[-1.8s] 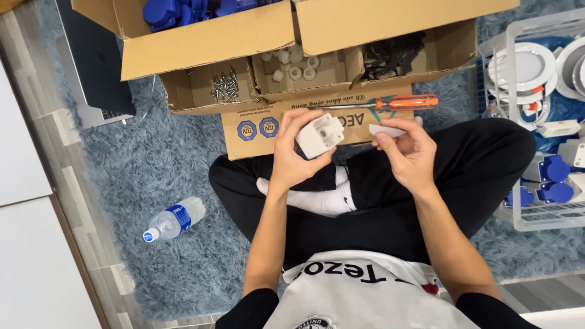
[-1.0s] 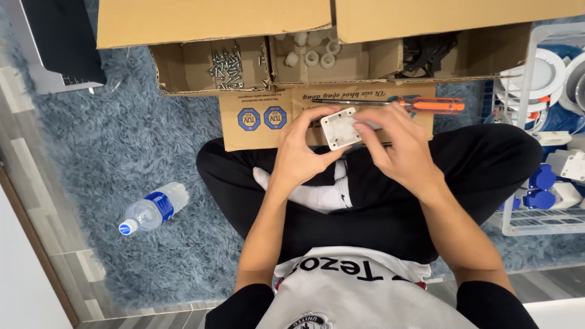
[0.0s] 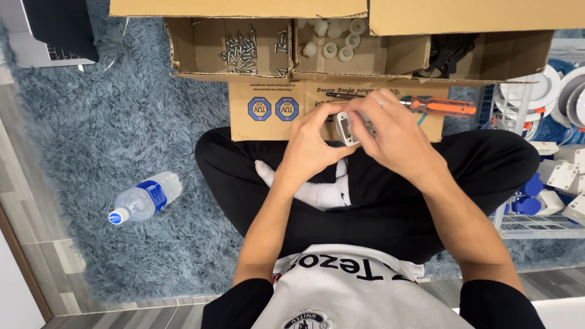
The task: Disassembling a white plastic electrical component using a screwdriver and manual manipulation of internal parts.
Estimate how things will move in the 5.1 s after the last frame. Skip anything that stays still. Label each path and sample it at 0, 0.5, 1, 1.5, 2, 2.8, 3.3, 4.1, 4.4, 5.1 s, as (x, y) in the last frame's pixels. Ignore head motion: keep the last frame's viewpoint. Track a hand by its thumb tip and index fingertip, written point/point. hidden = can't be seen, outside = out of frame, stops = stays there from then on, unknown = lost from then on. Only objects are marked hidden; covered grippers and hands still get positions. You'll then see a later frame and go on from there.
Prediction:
right hand: (350, 111)/(347, 111) (352, 111)/(348, 110) (349, 114)/(344, 114) (346, 114)/(345, 116) (351, 114)/(343, 111) (351, 117)/(344, 116) (353, 118)/(346, 117) (353, 116)/(347, 115) (352, 117)/(347, 116) (355, 122)/(349, 121)

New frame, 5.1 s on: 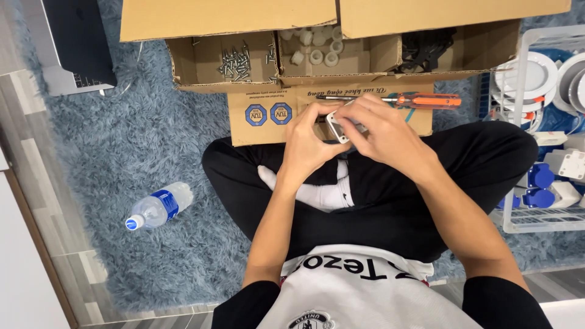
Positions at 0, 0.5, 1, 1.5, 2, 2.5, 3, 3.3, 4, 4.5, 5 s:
white plastic electrical housing: (341, 126) (343, 122) (343, 123) (342, 121) (340, 118) (341, 128) (353, 130) (357, 125) (354, 130) (355, 131) (352, 135)
small white blade tool: (359, 126) hidden hidden hidden (363, 122) (379, 122) (398, 114) (401, 110) (381, 118) (373, 125) hidden
left hand: (358, 139)/(339, 110) (353, 138)/(339, 110) (352, 140)/(339, 112) (352, 140)/(339, 110) (353, 145)/(336, 108) (352, 151)/(333, 115) (369, 166)/(352, 92) (352, 154)/(357, 102) (358, 146)/(345, 104) (350, 154)/(351, 103) (351, 157)/(350, 111)
right hand: (340, 119)/(335, 118) (351, 130)/(346, 133) (350, 131)/(346, 134) (347, 130)/(346, 131) (348, 131)/(350, 130) (354, 124)/(351, 116) (385, 121)/(382, 108) (384, 118)/(395, 95) (387, 117)/(387, 110) (378, 124)/(376, 119) (362, 141)/(354, 142)

